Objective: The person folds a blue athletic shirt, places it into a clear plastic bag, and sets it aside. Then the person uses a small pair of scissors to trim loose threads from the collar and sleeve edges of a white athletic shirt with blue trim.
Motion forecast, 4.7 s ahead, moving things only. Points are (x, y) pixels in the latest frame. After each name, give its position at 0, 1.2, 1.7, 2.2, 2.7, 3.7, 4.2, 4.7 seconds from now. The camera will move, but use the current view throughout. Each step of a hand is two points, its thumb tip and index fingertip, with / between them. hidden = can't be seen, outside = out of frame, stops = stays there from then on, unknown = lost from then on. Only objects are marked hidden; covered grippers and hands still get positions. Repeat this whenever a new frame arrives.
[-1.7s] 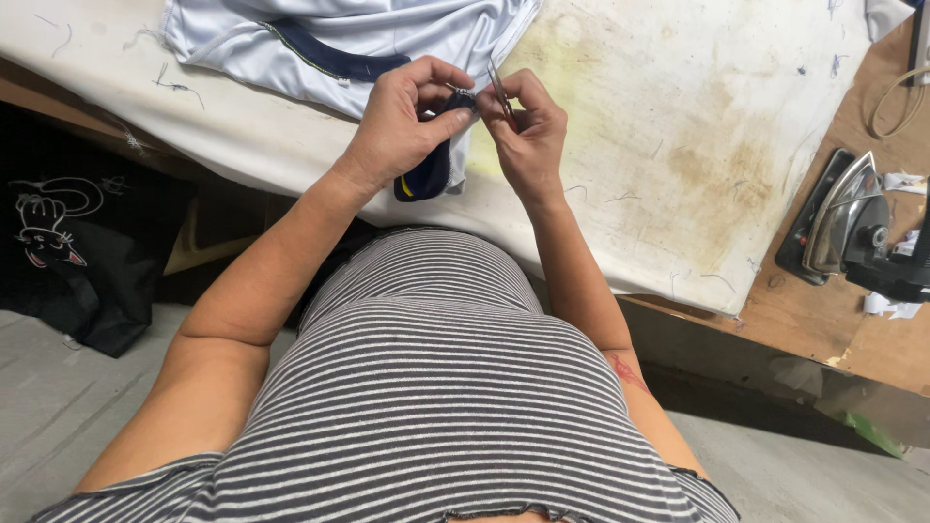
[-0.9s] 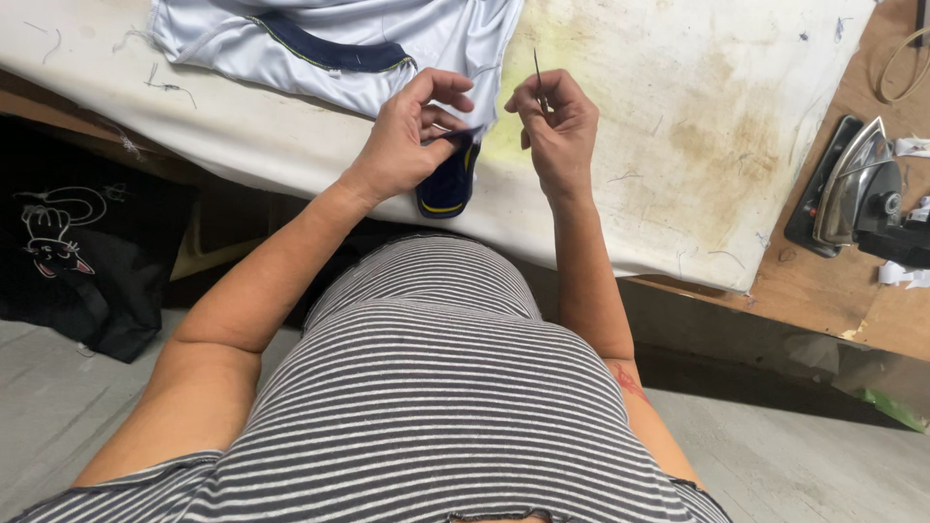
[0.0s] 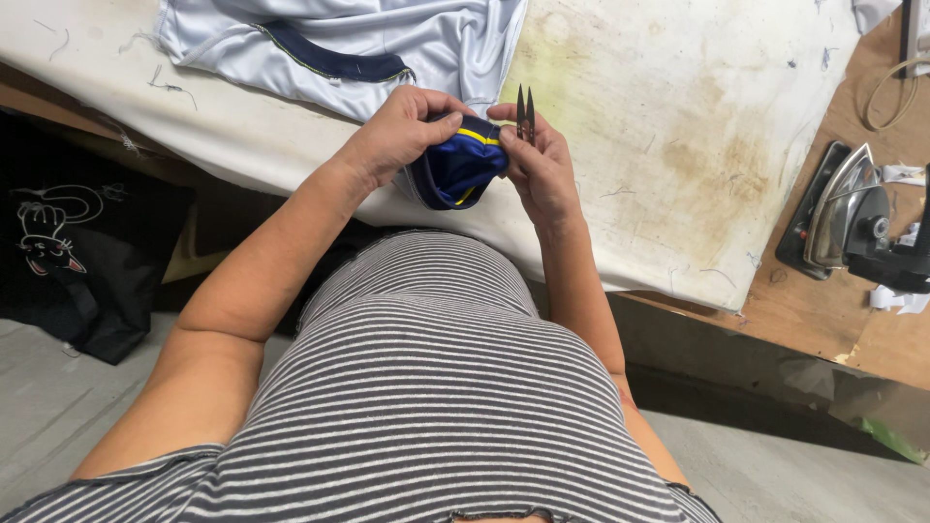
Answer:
blue athletic shirt with white inside: (356, 55) (366, 51) (359, 60) (354, 60) (355, 57) (359, 49) (390, 69) (401, 66)
small thread snips: (526, 119) (543, 111) (535, 105) (517, 120) (527, 117) (531, 154) (533, 168) (694, 170)
left hand: (468, 121)/(476, 127) (498, 132)/(497, 135) (487, 136)/(496, 127) (476, 144)/(474, 142) (474, 154)/(499, 152) (481, 128)/(504, 106) (211, 16)/outside (211, 82)/(212, 76)
right hand: (504, 134)/(496, 113) (518, 121)/(515, 133) (510, 123)/(510, 131) (508, 129)/(518, 130) (510, 127)/(523, 128) (503, 129)/(503, 150) (501, 157)/(514, 153) (660, 173)/(669, 163)

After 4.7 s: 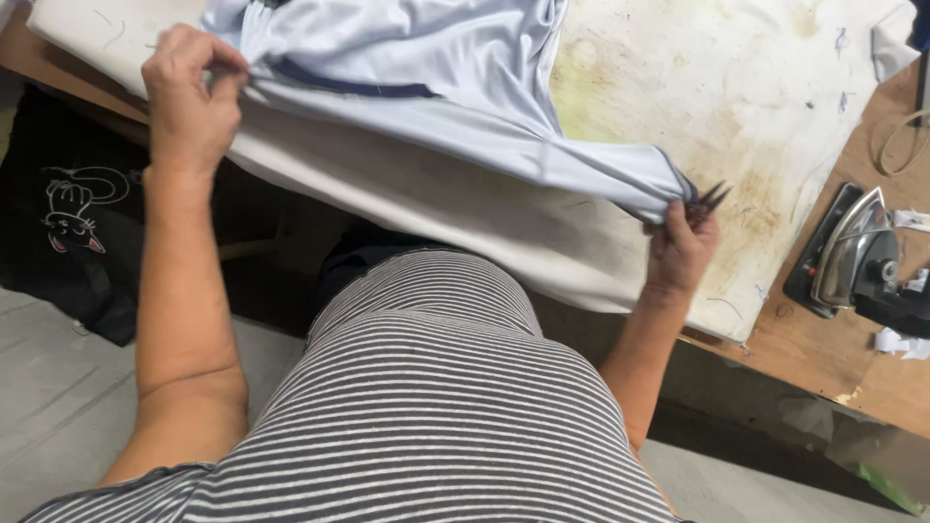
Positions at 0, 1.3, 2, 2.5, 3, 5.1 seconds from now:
blue athletic shirt with white inside: (429, 80) (548, 34) (500, 77) (498, 60) (484, 63) (447, 65)
left hand: (247, 80)/(248, 75) (338, 2)/outside (352, 81)/(347, 72) (387, 133)/(385, 89) (324, 80)/(319, 84) outside
right hand: (672, 203)/(681, 195) outside (619, 207)/(620, 212) (677, 200)/(707, 202) (560, 179)/(567, 177) (807, 47)/(782, 38)

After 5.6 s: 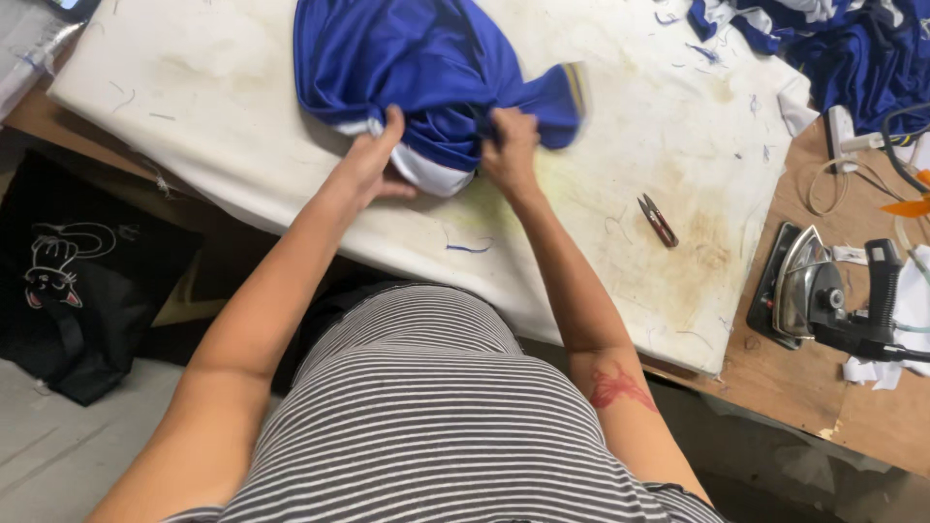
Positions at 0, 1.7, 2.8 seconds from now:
blue athletic shirt with white inside: (414, 80) (454, 59) (389, 58)
left hand: (391, 105)/(390, 117) (207, 74)/(220, 73) outside
right hand: (473, 132)/(476, 102) (817, 133)/(849, 75) (442, 169)/(447, 133)

